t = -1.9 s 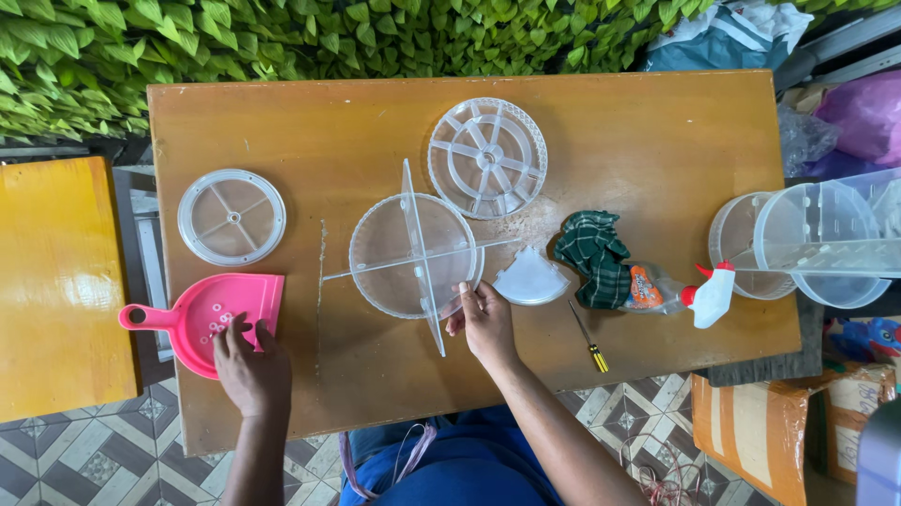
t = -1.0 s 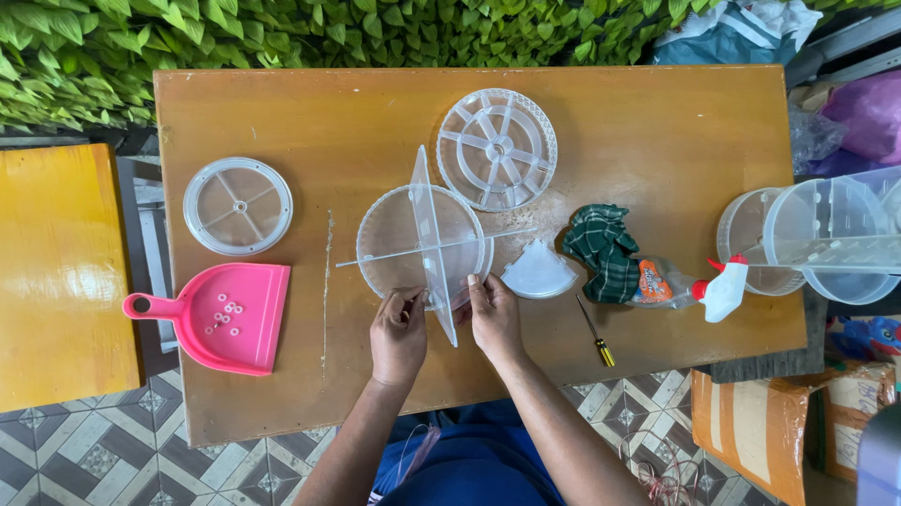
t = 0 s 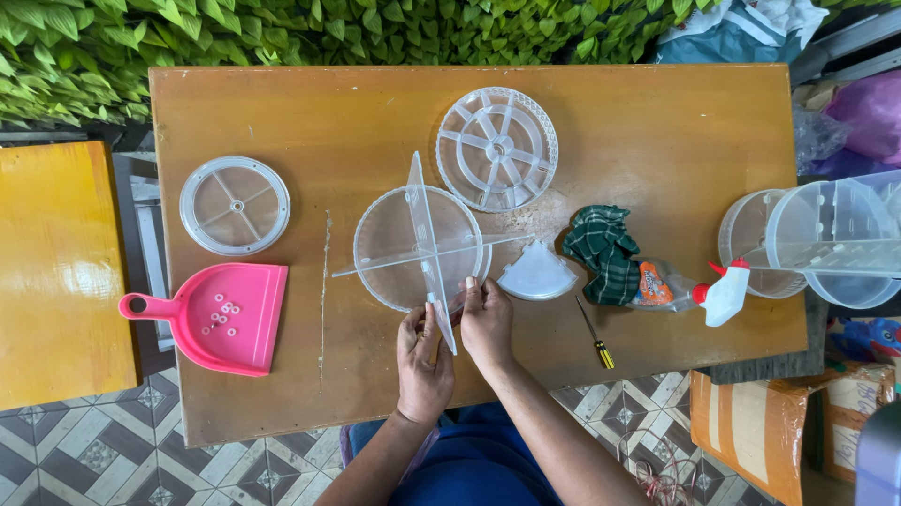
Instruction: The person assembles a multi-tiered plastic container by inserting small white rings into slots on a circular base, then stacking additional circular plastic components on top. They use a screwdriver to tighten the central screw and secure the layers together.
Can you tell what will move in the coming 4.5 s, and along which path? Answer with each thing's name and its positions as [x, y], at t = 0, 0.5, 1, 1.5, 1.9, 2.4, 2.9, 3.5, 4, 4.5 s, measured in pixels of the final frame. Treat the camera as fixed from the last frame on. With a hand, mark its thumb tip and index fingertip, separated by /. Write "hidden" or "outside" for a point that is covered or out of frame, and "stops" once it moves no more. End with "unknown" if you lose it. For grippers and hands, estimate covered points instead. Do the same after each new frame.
clear quarter-circle shelf: [536, 273] [536, 273] [536, 273] [536, 273] [543, 271] [542, 272] [546, 276] [520, 286] [464, 279] [463, 277]
left hand: [440, 335]/[430, 301] [366, 290]/[337, 261] [377, 308]/[375, 297] [429, 323]/[420, 307] [427, 336]/[420, 307] [425, 337]/[419, 310] [423, 339]/[419, 311] [435, 347]/[410, 305] [432, 333]/[422, 290] [433, 331]/[425, 292]
right hand: [470, 280]/[460, 290] [476, 292]/[479, 269] [472, 287]/[472, 262] [491, 236]/[474, 242] [556, 289]/[554, 299] [556, 288]/[552, 310] [566, 283]/[564, 299] [537, 290]/[539, 276] [488, 288]/[491, 267] [486, 284]/[490, 265]

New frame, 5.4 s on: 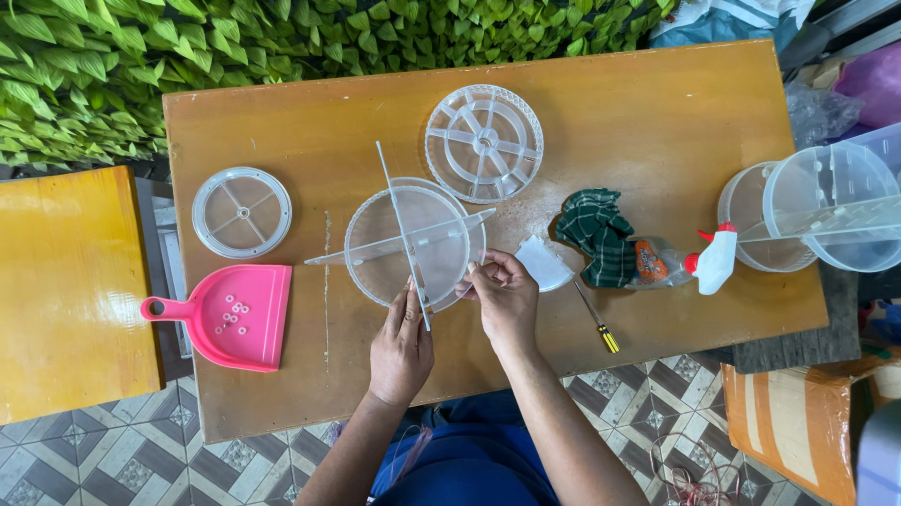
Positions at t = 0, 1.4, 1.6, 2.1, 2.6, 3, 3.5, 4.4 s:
left hand: [422, 319]/[412, 282] [246, 318]/[237, 313] [242, 314]/[237, 315] [333, 309]/[329, 306] [394, 268]/[393, 261] [400, 278]/[399, 263] [407, 301]/[405, 267] [398, 290]/[395, 261]
right hand: [473, 266]/[479, 256] [461, 271]/[447, 285] [462, 271]/[447, 285] [463, 273]/[449, 286] [460, 273]/[447, 290] stops

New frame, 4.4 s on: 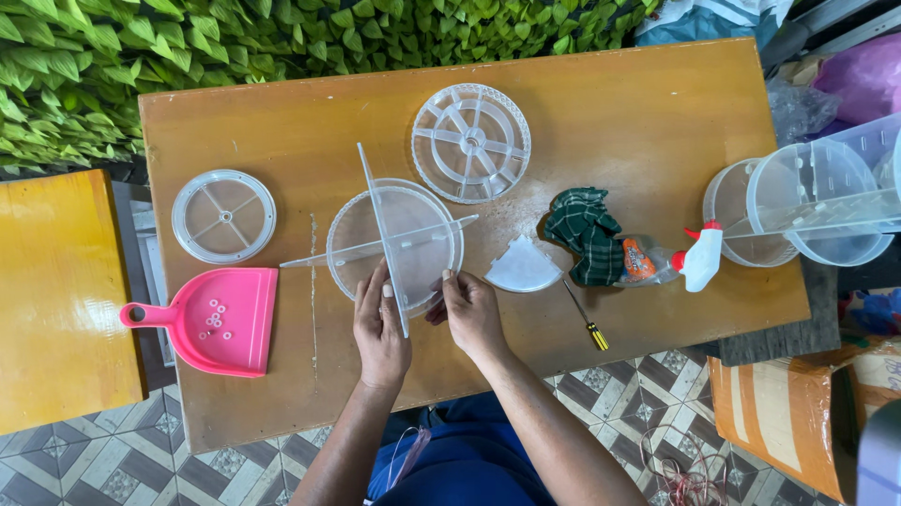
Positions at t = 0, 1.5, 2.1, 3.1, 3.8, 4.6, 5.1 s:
clear quarter-circle shelf: [524, 266] [519, 271] [541, 271] [433, 288] [425, 279] [429, 264] [426, 261]
left hand: [388, 292]/[385, 262] [439, 327]/[433, 307] [368, 328]/[361, 311] [390, 331]/[376, 300] [395, 336]/[381, 296] [414, 334]/[394, 291] [402, 336]/[391, 300]
right hand: [444, 273]/[433, 290] [533, 290]/[531, 307] [548, 286]/[547, 293] [457, 290]/[449, 309] [445, 281]/[437, 300] [450, 268]/[436, 262] [443, 265]/[428, 273]

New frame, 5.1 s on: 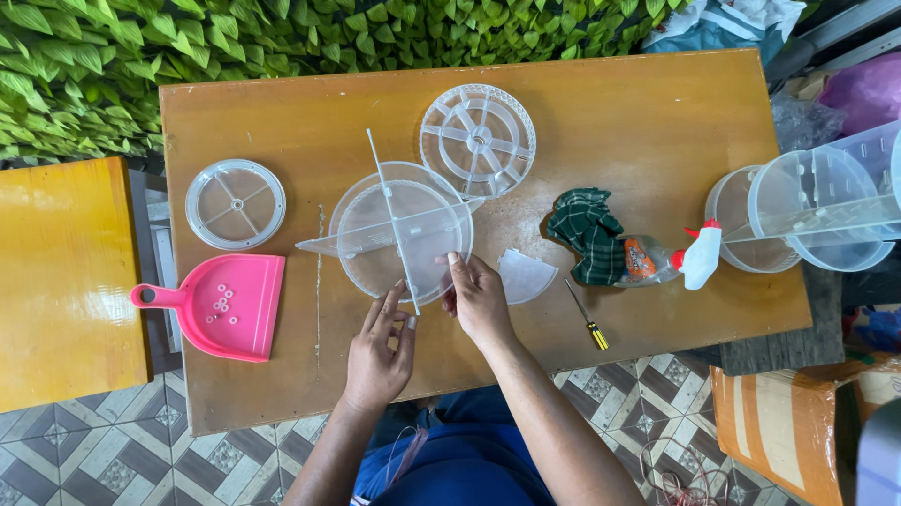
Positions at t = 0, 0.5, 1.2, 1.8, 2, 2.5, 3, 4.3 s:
left hand: [410, 322]/[400, 287] [242, 331]/[230, 327] [303, 316]/[302, 314] [395, 251]/[398, 247] [396, 250]/[399, 248] [403, 281]/[399, 251] [409, 287]/[408, 259] [381, 312]/[368, 284]
right hand: [452, 255]/[436, 263] [454, 259]/[439, 272] [454, 258]/[443, 279] [454, 256]/[446, 281] [453, 257]/[446, 282] [452, 257]/[444, 283] [454, 257]/[446, 283] [531, 293]/[536, 319]

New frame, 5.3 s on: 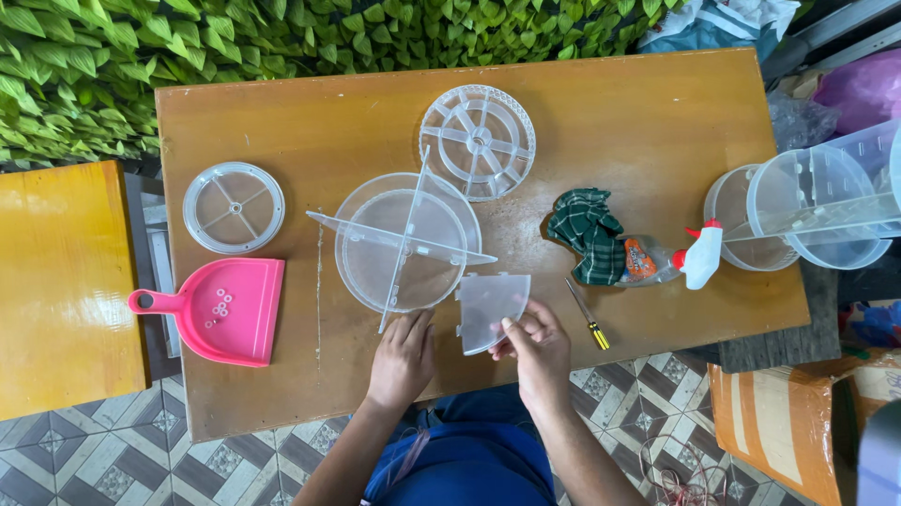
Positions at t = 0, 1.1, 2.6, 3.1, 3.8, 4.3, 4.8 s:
clear quarter-circle shelf: [491, 309] [448, 294] [446, 285] stops
left hand: [428, 332]/[428, 314] [387, 338]/[389, 311] [291, 331]/[291, 322] [224, 309]/[218, 307] [226, 305]/[220, 311] [222, 297]/[222, 308] [388, 268]/[387, 256]
right hand: [506, 322]/[515, 300] [458, 308]/[467, 295] [485, 311]/[465, 303] [477, 325]/[471, 317] [478, 320]/[470, 314] [486, 287]/[465, 277] [456, 281]/[450, 290]

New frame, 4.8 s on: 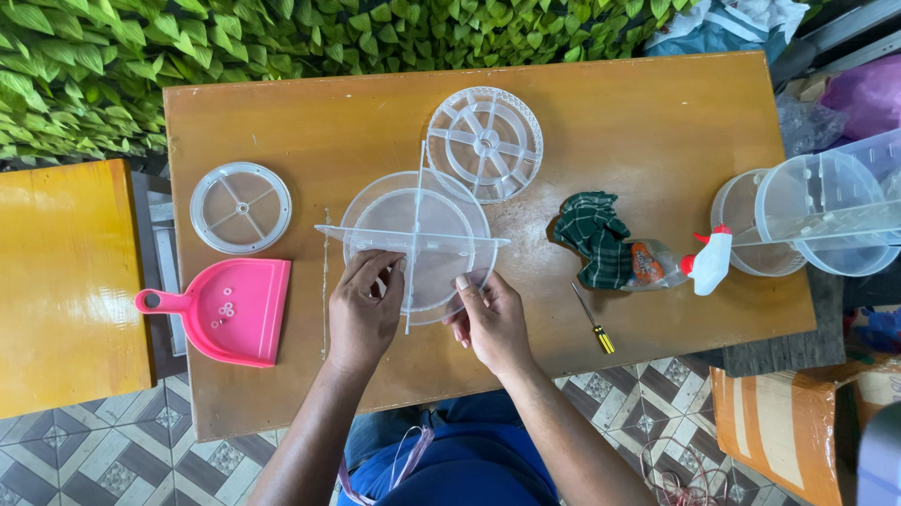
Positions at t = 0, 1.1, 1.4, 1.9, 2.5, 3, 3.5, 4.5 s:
left hand: [395, 268]/[394, 256] [379, 294]/[390, 283] [241, 288]/[227, 287] [232, 285]/[228, 292] [394, 297]/[395, 286] [394, 321]/[399, 299] [396, 310]/[394, 300] [398, 336]/[398, 308]
right hand: [463, 281]/[457, 291] [460, 283]/[454, 296] [459, 285]/[448, 297] [457, 285]/[448, 299] [454, 283]/[446, 298] [457, 283]/[447, 302] stops

